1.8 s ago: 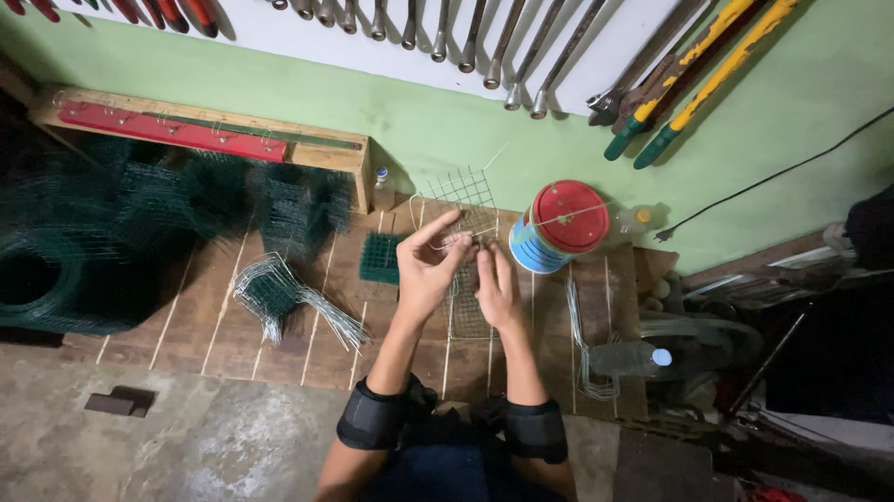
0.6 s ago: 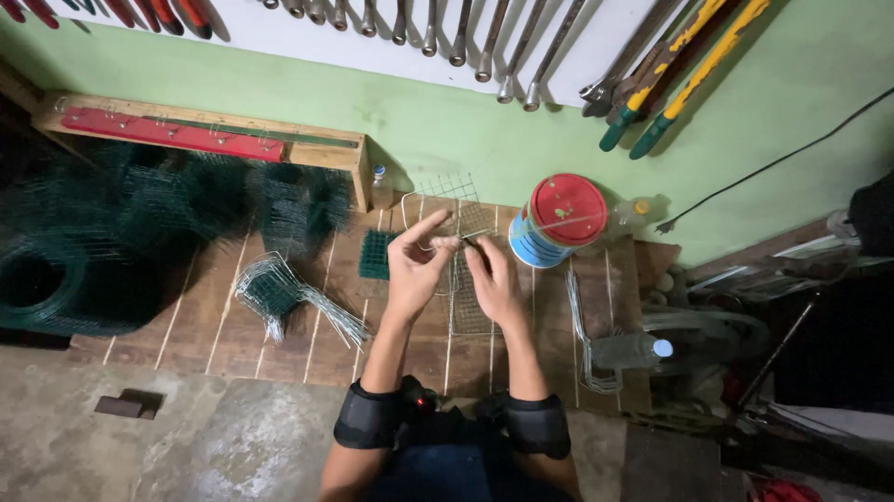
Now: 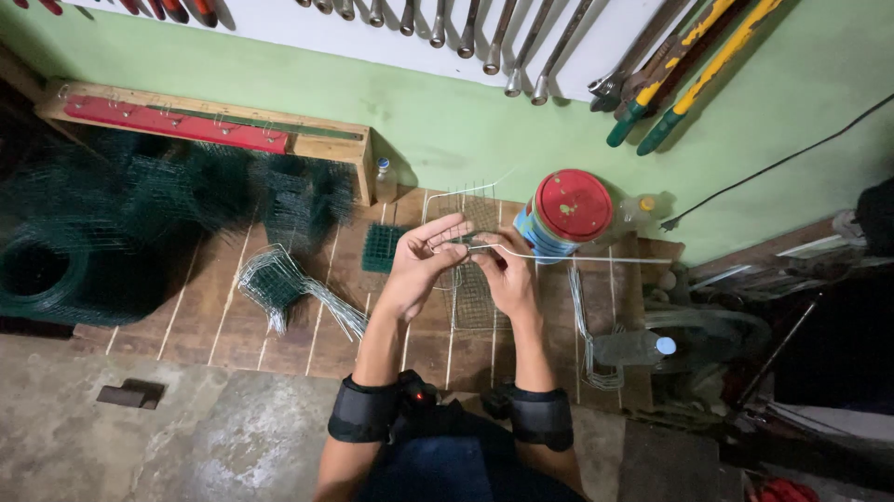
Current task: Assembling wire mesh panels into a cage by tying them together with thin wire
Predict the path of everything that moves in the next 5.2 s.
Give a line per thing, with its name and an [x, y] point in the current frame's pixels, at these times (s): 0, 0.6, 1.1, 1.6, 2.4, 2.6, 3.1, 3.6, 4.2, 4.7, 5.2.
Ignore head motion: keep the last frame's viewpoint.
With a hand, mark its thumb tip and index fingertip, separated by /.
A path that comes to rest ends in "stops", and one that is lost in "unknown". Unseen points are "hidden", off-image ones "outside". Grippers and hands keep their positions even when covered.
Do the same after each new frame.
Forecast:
wire mesh panel with bent wire frame: [460, 219] [445, 207] [442, 206] [429, 208] [417, 201] [405, 208] [398, 212] [382, 202] [377, 194] [406, 238] [407, 210]
red-handled pliers: [483, 250] [475, 246] [473, 247] [462, 249] [439, 239] [431, 242] [415, 237] [406, 238] [423, 240] [443, 240] [443, 243]
left hand: [459, 249]/[460, 217] [456, 242]/[448, 210] [452, 244]/[443, 212] [444, 245]/[435, 215] [419, 231]/[413, 207] [405, 236]/[407, 205] [378, 236]/[393, 210] [382, 236]/[388, 202] [379, 227]/[361, 187] [378, 224]/[367, 195] [374, 215]/[356, 217]
right hand: [472, 253]/[479, 238] [468, 250]/[468, 253] [464, 249]/[471, 255] [457, 249]/[451, 246] [433, 241]/[431, 246] [420, 241]/[426, 230] [392, 248]/[402, 222] [388, 236]/[403, 229] [406, 238]/[411, 231] [422, 233]/[425, 235] [419, 232]/[416, 231]

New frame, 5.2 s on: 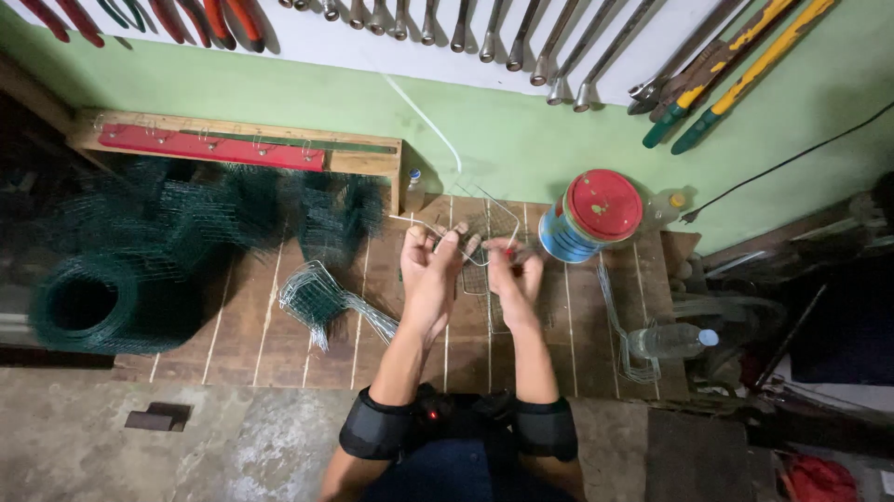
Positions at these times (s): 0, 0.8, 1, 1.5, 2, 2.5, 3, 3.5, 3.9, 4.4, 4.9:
wire mesh panel with bent wire frame: [482, 230] [490, 225] [491, 224] [481, 230] [482, 230] [464, 207] [463, 208] [457, 230] [470, 225] [480, 232] [482, 233]
red-handled pliers: [517, 259] [536, 252] [537, 254] [530, 261] [521, 252] [461, 254] [464, 252] [471, 252] [476, 251] [487, 255] [487, 256]
left hand: [453, 238]/[434, 240] [474, 264]/[451, 231] [471, 263]/[446, 249] [467, 258]/[439, 255] [457, 261]/[464, 240] [450, 246]/[445, 225] [451, 247]/[445, 225] [442, 253]/[445, 238] [449, 260]/[451, 236] [458, 266]/[461, 241] [456, 268]/[461, 244]
right hand: [493, 251]/[487, 249] [520, 235]/[517, 254] [517, 236]/[516, 254] [511, 241]/[514, 256] [502, 242]/[502, 248] [468, 257]/[456, 253] [467, 254]/[455, 249] [463, 251]/[447, 275] [467, 258]/[476, 243] [473, 264]/[484, 249] [476, 263]/[487, 250]

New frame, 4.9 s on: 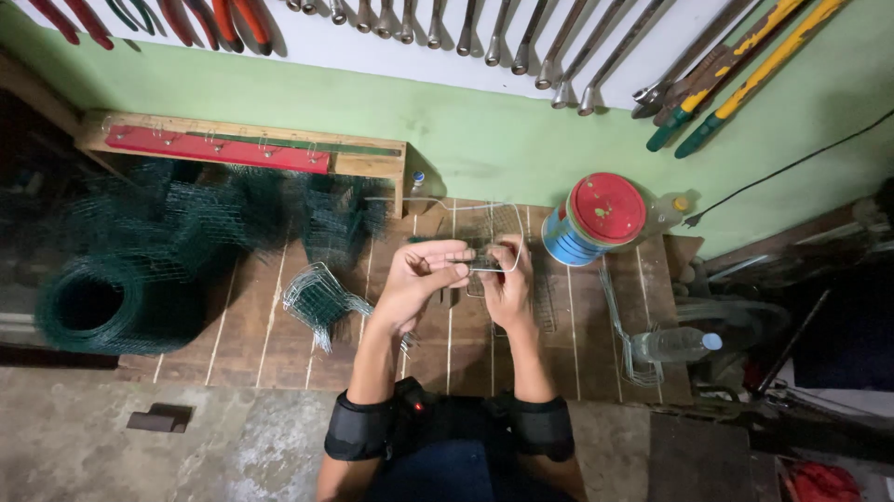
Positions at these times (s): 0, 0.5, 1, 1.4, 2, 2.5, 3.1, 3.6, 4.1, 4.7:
left hand: [459, 269]/[464, 246] [464, 272]/[471, 250] [473, 271]/[476, 247] [472, 261]/[469, 243] [471, 268]/[473, 244] [481, 271]/[481, 248] [482, 269]/[482, 247] [472, 268]/[473, 249] stops
right hand: [479, 265]/[490, 253] [475, 274]/[490, 256] [480, 270]/[484, 257] [483, 259]/[477, 255] [479, 270]/[485, 253] [490, 271]/[489, 257] [494, 271]/[489, 257] [479, 271]/[481, 254] [487, 270]/[491, 255] [488, 267]/[477, 266]

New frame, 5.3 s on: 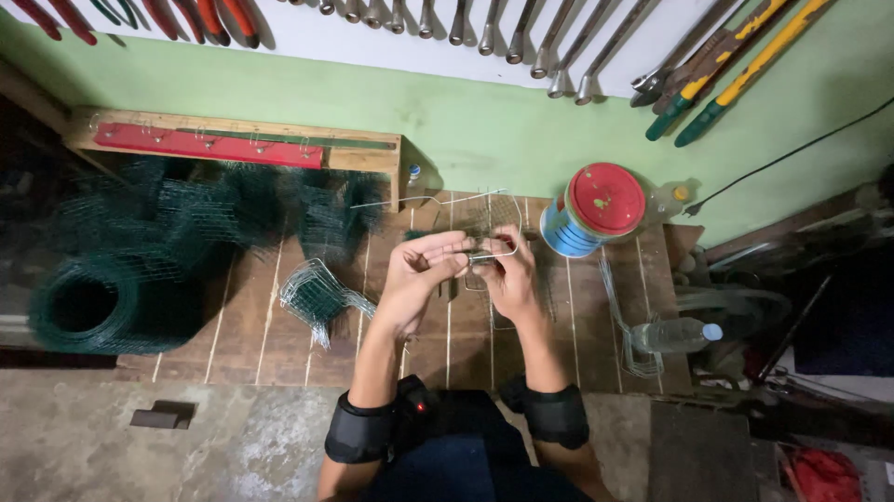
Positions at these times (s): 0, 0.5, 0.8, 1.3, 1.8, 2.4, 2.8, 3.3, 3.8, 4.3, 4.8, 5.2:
wire mesh panel with bent wire frame: [479, 224] [497, 247] [491, 237] [492, 225] [530, 236] [560, 255] [565, 250] [577, 252] [577, 256] [567, 263] [569, 266] [578, 267]
red-handled pliers: [489, 254] [508, 248] [503, 256] [499, 262] [571, 255] [618, 267] [619, 274] [624, 279] [614, 279] [609, 290] [614, 294] [623, 294]
left hand: [460, 260]/[463, 235] [466, 271]/[477, 251] [468, 268]/[471, 248] [480, 262]/[475, 245] [511, 274]/[505, 223] [556, 289]/[558, 250] [547, 275]/[548, 252] [548, 279]/[554, 257] [558, 298]/[560, 264] [551, 292]/[543, 273] [540, 296]/[543, 274] [563, 302]/[556, 265]
right hand: [470, 264]/[482, 244] [480, 281]/[489, 250] [477, 274]/[495, 253] [492, 265]/[495, 258] [554, 243]/[549, 249] [603, 253]/[595, 259] [604, 260]/[599, 265] [607, 264]/[602, 275] [599, 267]/[594, 278] [594, 274]/[592, 284] [598, 279]/[594, 282] [618, 271]/[610, 285]

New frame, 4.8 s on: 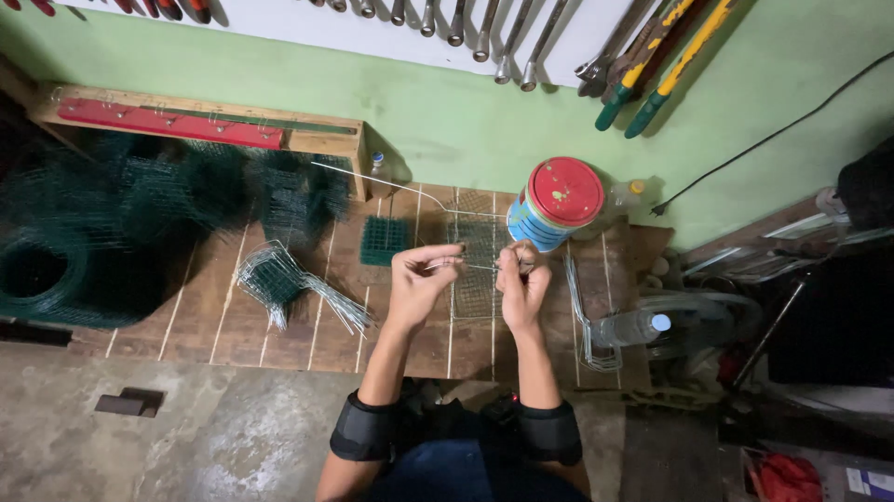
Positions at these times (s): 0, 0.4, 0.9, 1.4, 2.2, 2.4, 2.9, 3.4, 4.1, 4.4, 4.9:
left hand: [455, 269]/[459, 248] [470, 273]/[465, 237] [494, 281]/[495, 248] [480, 266]/[477, 253] [480, 259]/[476, 235] [487, 261]/[481, 238] [493, 263]/[491, 244] [493, 263]/[496, 248] [480, 259]/[478, 240] [462, 267]/[479, 224] [450, 271]/[461, 206]
right hand: [508, 252]/[506, 256] [527, 244]/[521, 259] [527, 242]/[520, 258] [507, 252]/[499, 254] [492, 271]/[492, 255] [496, 272]/[496, 258] [501, 272]/[506, 264] [507, 265]/[508, 266] [504, 275]/[511, 264] [525, 254]/[515, 241] [512, 256]/[509, 263]

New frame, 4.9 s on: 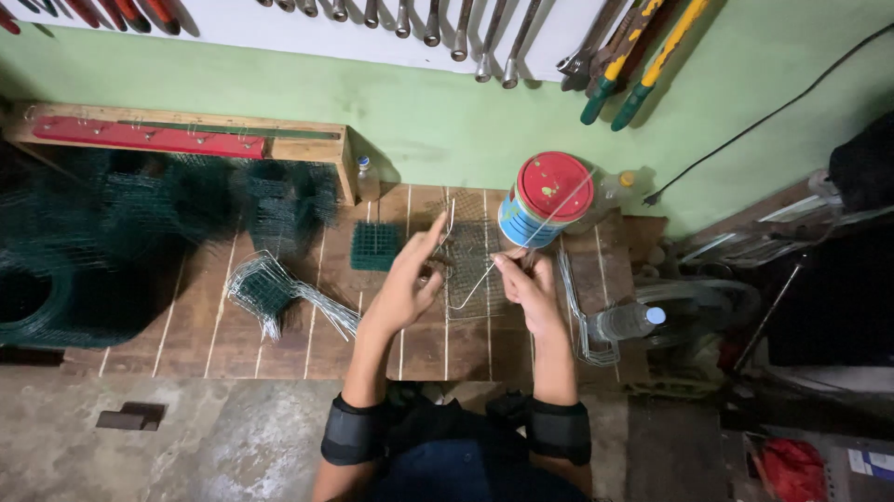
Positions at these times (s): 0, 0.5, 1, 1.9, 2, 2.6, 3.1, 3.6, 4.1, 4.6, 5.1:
wire mesh panel with bent wire frame: [469, 261] [461, 211] [411, 204] [369, 194] [372, 192] [370, 191] [366, 191] [362, 194] [361, 199] [360, 201] [352, 204]
red-handled pliers: [524, 265] [506, 257] [465, 254] [412, 250] [415, 249] [417, 251] [414, 248] [413, 248] [409, 256] stops
left hand: [436, 277]/[444, 211] [446, 256]/[414, 199] [399, 243]/[396, 208] [355, 220]/[358, 210] [359, 222]/[363, 208] [361, 225]/[357, 202] [358, 219]/[355, 202] [380, 235]/[371, 198] [377, 229]/[375, 208] [375, 230]/[374, 211] [376, 242]/[361, 202]
right hand: [499, 259]/[497, 266] [505, 227]/[495, 223] [465, 228]/[452, 225] [412, 226]/[406, 223] [418, 226]/[410, 222] [418, 226]/[410, 223] [410, 226]/[405, 231] [410, 226]/[405, 226] [404, 233]/[402, 239] stops

